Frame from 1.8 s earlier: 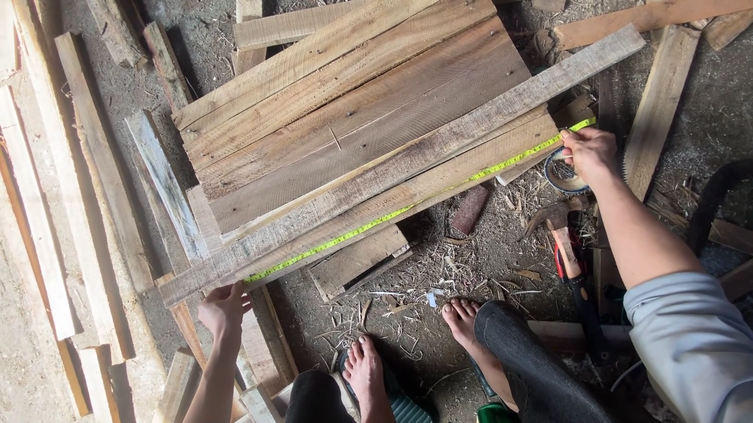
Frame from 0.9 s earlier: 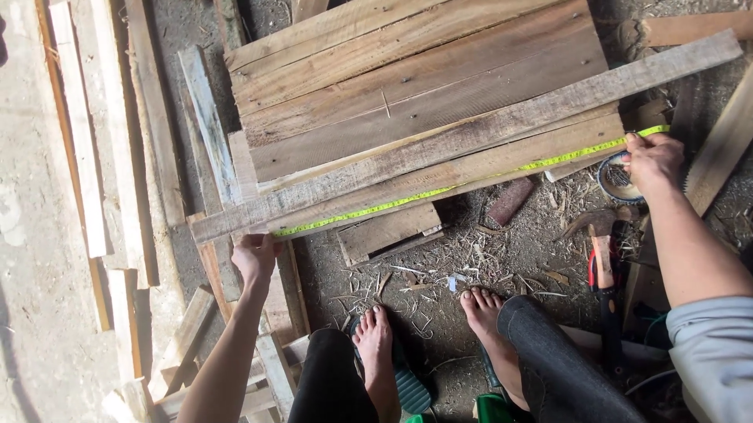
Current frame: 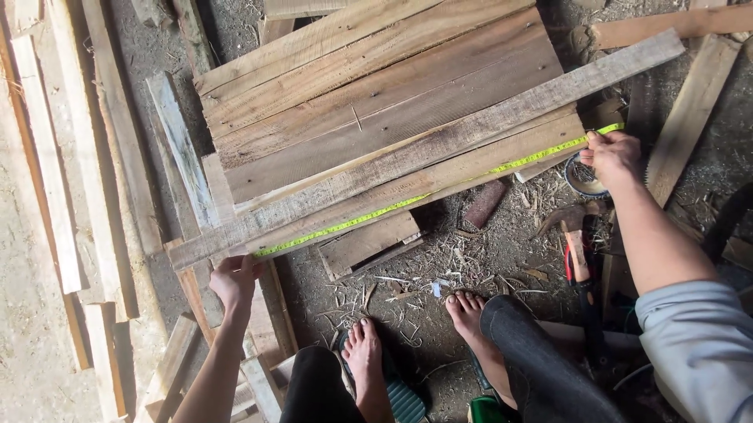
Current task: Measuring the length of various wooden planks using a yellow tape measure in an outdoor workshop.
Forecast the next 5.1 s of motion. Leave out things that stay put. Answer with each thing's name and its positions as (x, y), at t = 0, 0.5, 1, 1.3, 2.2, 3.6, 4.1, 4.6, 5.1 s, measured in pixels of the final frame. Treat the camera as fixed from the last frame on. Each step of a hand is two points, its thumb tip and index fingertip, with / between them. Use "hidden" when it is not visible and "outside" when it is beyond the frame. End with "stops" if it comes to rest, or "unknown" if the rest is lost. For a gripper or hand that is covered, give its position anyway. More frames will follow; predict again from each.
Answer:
yellow tape measure: (440, 192) (438, 192) (442, 191) (441, 190) (437, 191) (441, 193) (442, 190) (402, 176) (385, 164)
left hand: (249, 260)/(247, 261) (248, 259)/(246, 259) (250, 257)/(249, 258) (250, 257)/(249, 258) (249, 255)/(245, 259) (249, 255)/(244, 258) (249, 257)/(245, 260) (201, 265)/(199, 266) (191, 244)/(188, 244)
right hand: (592, 137)/(591, 139) (591, 136)/(592, 139) (594, 137)/(594, 139) (593, 134)/(592, 137) (589, 133)/(590, 137) (593, 136)/(591, 137) (593, 131)/(593, 134) (562, 106)/(563, 103) (539, 99)/(544, 97)

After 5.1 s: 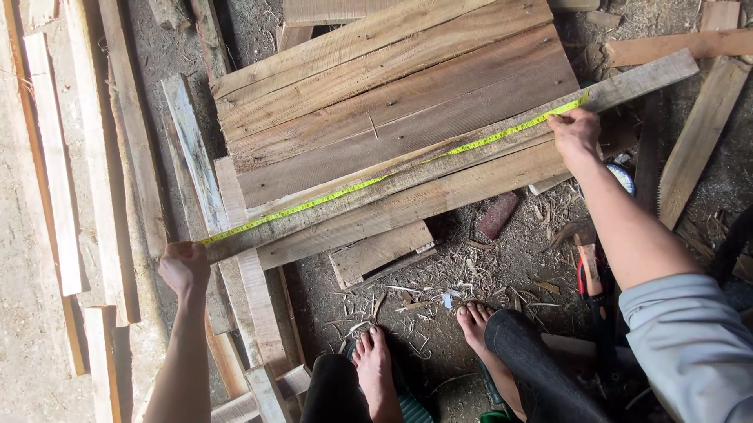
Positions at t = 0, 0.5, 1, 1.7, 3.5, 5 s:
yellow tape measure: (395, 174) (392, 174) (388, 175) (381, 177) (371, 173) (361, 189)
left hand: (196, 246)/(193, 246) (195, 247)/(192, 246) (193, 249)/(191, 247) (192, 247)/(188, 247) (184, 250)/(184, 248) (182, 258)/(180, 260)
right hand: (548, 116)/(554, 114) (550, 115)/(583, 95) (550, 118)/(556, 115) (547, 119)/(549, 114) (548, 112)/(548, 107) (527, 124)/(531, 121)

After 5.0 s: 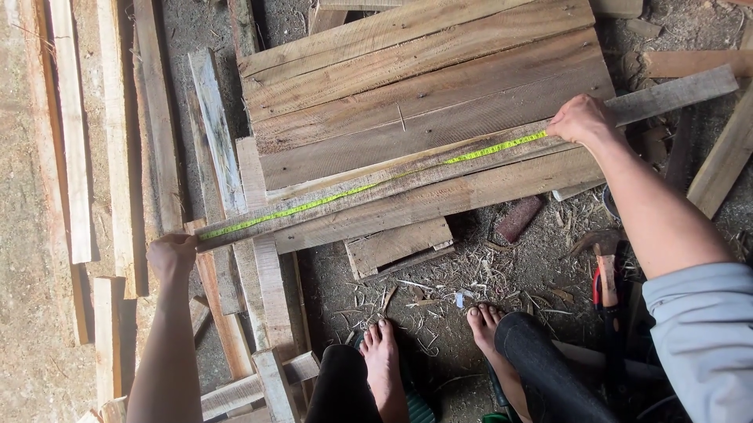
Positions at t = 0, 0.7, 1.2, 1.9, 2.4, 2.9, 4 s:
right hand: (551, 132)/(554, 129) (550, 132)/(553, 130) (549, 134)/(551, 131) (552, 134)/(554, 131) (555, 130)/(554, 132) (555, 130)/(555, 129) (550, 132)/(543, 115)

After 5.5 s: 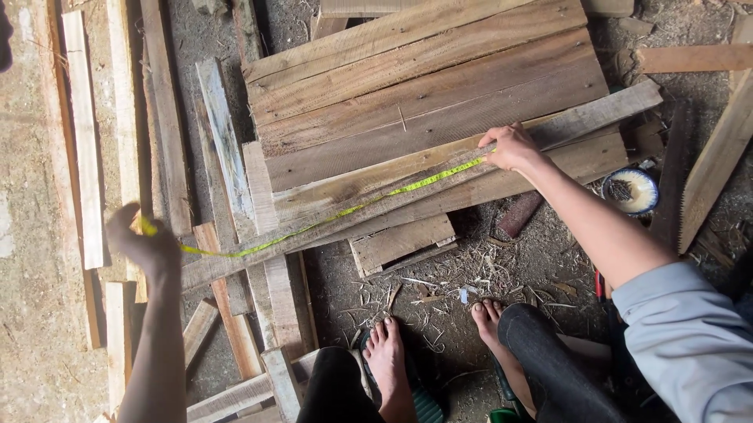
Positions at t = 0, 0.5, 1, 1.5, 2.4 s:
yellow tape measure: (324, 221) (328, 209) (330, 204) stops
long narrow gray wooden plank: (414, 190) (398, 198) (403, 190) stops
left hand: (161, 220)/(149, 201) (464, 176)/(457, 164) (457, 205)/(462, 183) (453, 208)/(474, 175) (445, 201)/(470, 165)

